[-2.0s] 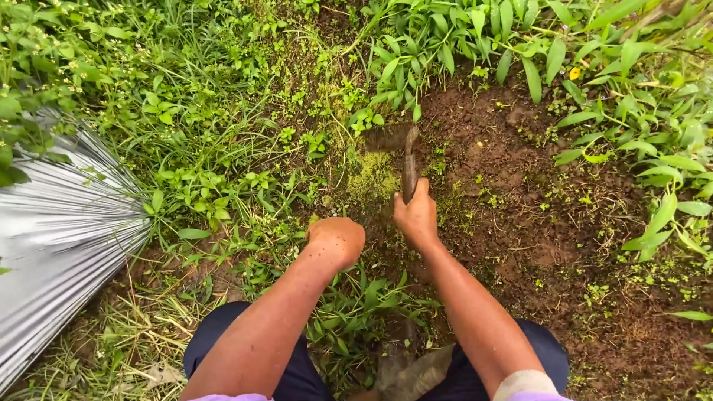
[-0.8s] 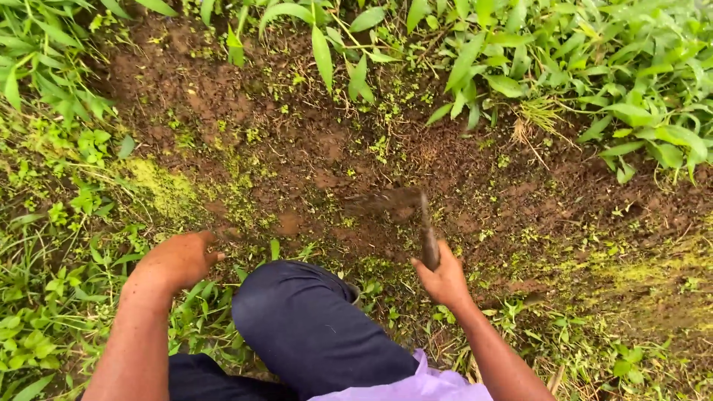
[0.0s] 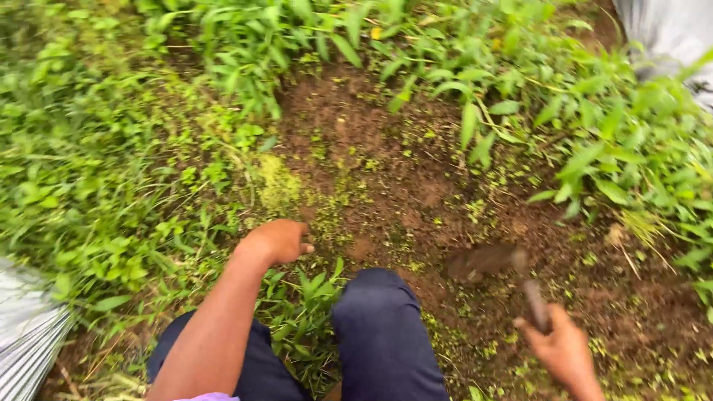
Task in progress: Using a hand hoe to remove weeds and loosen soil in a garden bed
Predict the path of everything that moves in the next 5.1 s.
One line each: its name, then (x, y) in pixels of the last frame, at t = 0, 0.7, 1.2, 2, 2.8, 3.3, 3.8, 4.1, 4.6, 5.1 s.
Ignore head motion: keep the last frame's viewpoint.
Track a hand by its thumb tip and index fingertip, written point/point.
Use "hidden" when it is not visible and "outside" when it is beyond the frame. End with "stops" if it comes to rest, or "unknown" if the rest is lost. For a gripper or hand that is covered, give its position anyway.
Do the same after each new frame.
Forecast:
hand hoe with wooden handle: (519, 278) (367, 139) (261, 178) (265, 152) (252, 194) (215, 130) (222, 147) (230, 152) (230, 156) (233, 162)
bunch of leafy green weeds: hidden hidden (155, 284) (139, 385) (112, 375) stops
left hand: (312, 249)/(305, 231) (232, 259)/(223, 225) (223, 324)/(224, 275) (194, 388)/(185, 386) (125, 347)/(109, 334) (206, 309)/(208, 283) (191, 292)/(188, 276) (197, 290)/(193, 279) (199, 298)/(196, 291) (200, 311)/(199, 307)
right hand: (521, 327)/(536, 325) (381, 190)/(371, 182) (275, 194)/(266, 195) (271, 175)/(265, 163) (249, 209)/(247, 199) (249, 185)/(249, 167) (236, 187)/(245, 177) (242, 191)/(248, 180) (240, 197)/(248, 189) (240, 206)/(249, 197)

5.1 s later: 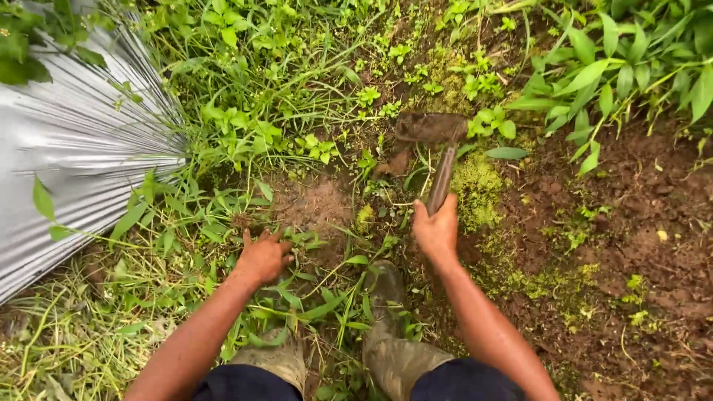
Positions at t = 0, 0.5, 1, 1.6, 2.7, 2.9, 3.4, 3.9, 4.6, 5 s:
hand hoe with wooden handle: (446, 150) (434, 160) (425, 169) (411, 190) (381, 158) (378, 156) (385, 151) (383, 152) (364, 165) (341, 182)
left hand: (293, 260)/(292, 249) (293, 262)/(293, 257) (293, 261)/(292, 259) (297, 262)/(289, 263) (284, 269)/(276, 272) (279, 267)/(276, 274) (278, 270)/(279, 275) (283, 266)/(282, 273) (290, 265)/(285, 269) (289, 260)/(284, 265)
right hand: (415, 207)/(429, 201) (408, 215)/(418, 210) (401, 221)/(411, 216) (388, 238)/(396, 229) (381, 192)/(384, 192) (375, 191)/(383, 188) (382, 200)/(387, 192) (369, 202)/(378, 195) (362, 210)/(370, 205) (348, 226)/(353, 219)

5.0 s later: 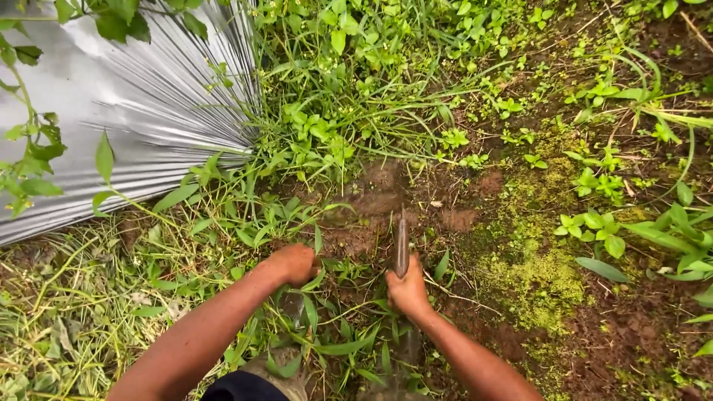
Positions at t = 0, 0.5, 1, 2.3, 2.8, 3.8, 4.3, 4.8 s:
hand hoe with wooden handle: (397, 221) (425, 214) (393, 214) (382, 187) (377, 174) (375, 194) (364, 186) (367, 189)
left hand: (317, 279)/(310, 280) (322, 183)/(336, 169) (300, 181)/(297, 186) (284, 200)/(289, 201) (284, 200)/(292, 200) (277, 201)/(287, 202) stops
right hand: (390, 270)/(397, 263) (430, 264)/(437, 254) (362, 247)/(373, 246) (349, 218)/(361, 217) (342, 209)/(355, 209) (347, 234)/(362, 228) (338, 234)/(349, 231) (340, 237)/(347, 235)

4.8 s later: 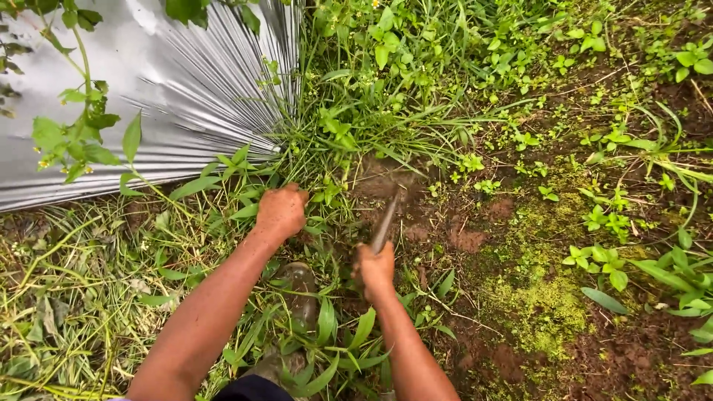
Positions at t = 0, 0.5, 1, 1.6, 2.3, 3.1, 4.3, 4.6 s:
hand hoe with wooden handle: (391, 200) (385, 206) (366, 238) (443, 232) (400, 213) (368, 225) (423, 224) (365, 234)
left hand: (297, 206)/(306, 206) (296, 219)/(304, 216) (285, 220)/(299, 211) (303, 230)/(313, 228) (295, 233)/(307, 230) (296, 234)/(323, 215) (297, 236)/(306, 234) (293, 239)/(306, 231)
right hand: (361, 245)/(366, 243) (359, 246)/(367, 242) (348, 284)/(354, 279) (396, 254)/(406, 254) (373, 260)/(383, 259) (349, 276)/(357, 269) (391, 263)/(397, 263) (346, 282)/(355, 280)

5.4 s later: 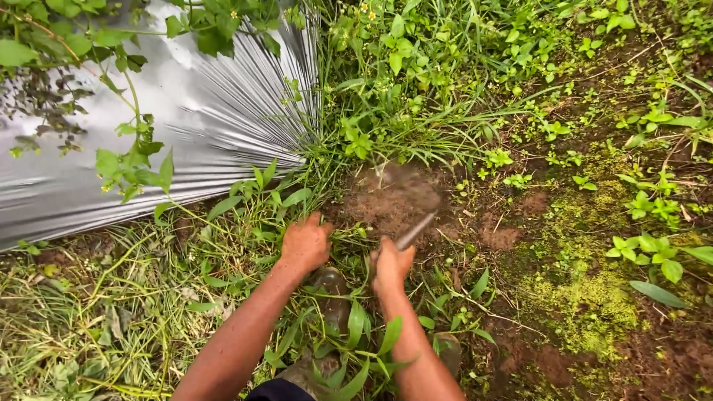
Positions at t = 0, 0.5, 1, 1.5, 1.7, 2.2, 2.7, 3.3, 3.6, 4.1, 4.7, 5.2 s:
hand hoe with wooden handle: (414, 217) (412, 193) (394, 179) (401, 186) (429, 167) (414, 180) (420, 235) (425, 232) (402, 194) (381, 175) (388, 177) (411, 156)
left hand: (329, 246)/(328, 236) (328, 248)/(330, 237) (328, 247)/(327, 238) (327, 245)/(327, 235) (327, 245)/(327, 236) (325, 245)/(327, 236) (324, 245)/(330, 226) (339, 199)/(370, 179) (324, 197)/(330, 191) (303, 175)/(308, 175) (298, 170)/(299, 173) (300, 174)/(302, 175)
right hand: (382, 239)/(391, 241) (375, 222)/(388, 221) (374, 212)/(387, 210) (375, 225)/(385, 222) (393, 202)/(402, 202) (378, 218)/(388, 217) (388, 255)/(397, 260) (398, 254)/(407, 257) (374, 215)/(382, 217) (354, 207)/(364, 204) (368, 208)/(374, 206) (398, 200)/(403, 194)

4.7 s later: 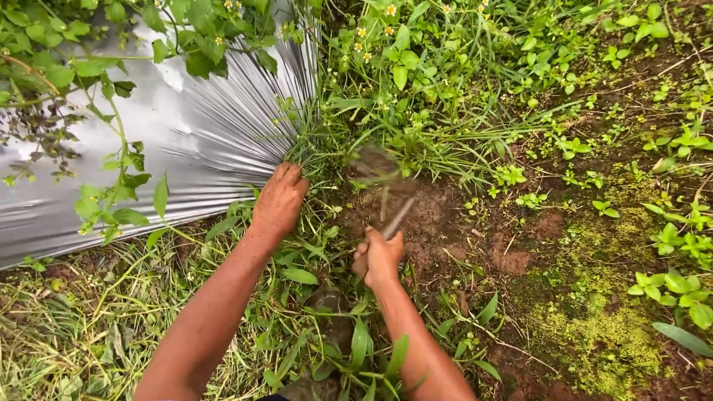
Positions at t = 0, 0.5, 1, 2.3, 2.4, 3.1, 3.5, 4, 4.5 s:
hand hoe with wooden handle: (392, 198) (417, 179) (397, 179) (401, 180) (389, 182) (407, 177) (416, 176) (410, 184) (449, 212)
clump of grassy weeds: (315, 145) (315, 145) (315, 145) (315, 145) (315, 145) (315, 145) (315, 145) (315, 145) (350, 141)
left hand: (299, 189)/(300, 192) (301, 193)/(303, 193) (302, 195)/(303, 196) (293, 196)/(298, 197) (290, 196)/(296, 198) (295, 199)/(296, 202) (294, 201)/(296, 205) (308, 191)/(333, 158) (344, 195)/(350, 185)
right hand: (370, 231)/(377, 228) (402, 225)/(408, 217) (375, 221)/(379, 214) (374, 229)/(380, 221) (378, 232)/(378, 223) (382, 225)/(386, 218) (386, 225)/(389, 217) (384, 234)/(391, 228) (423, 246)/(432, 243)

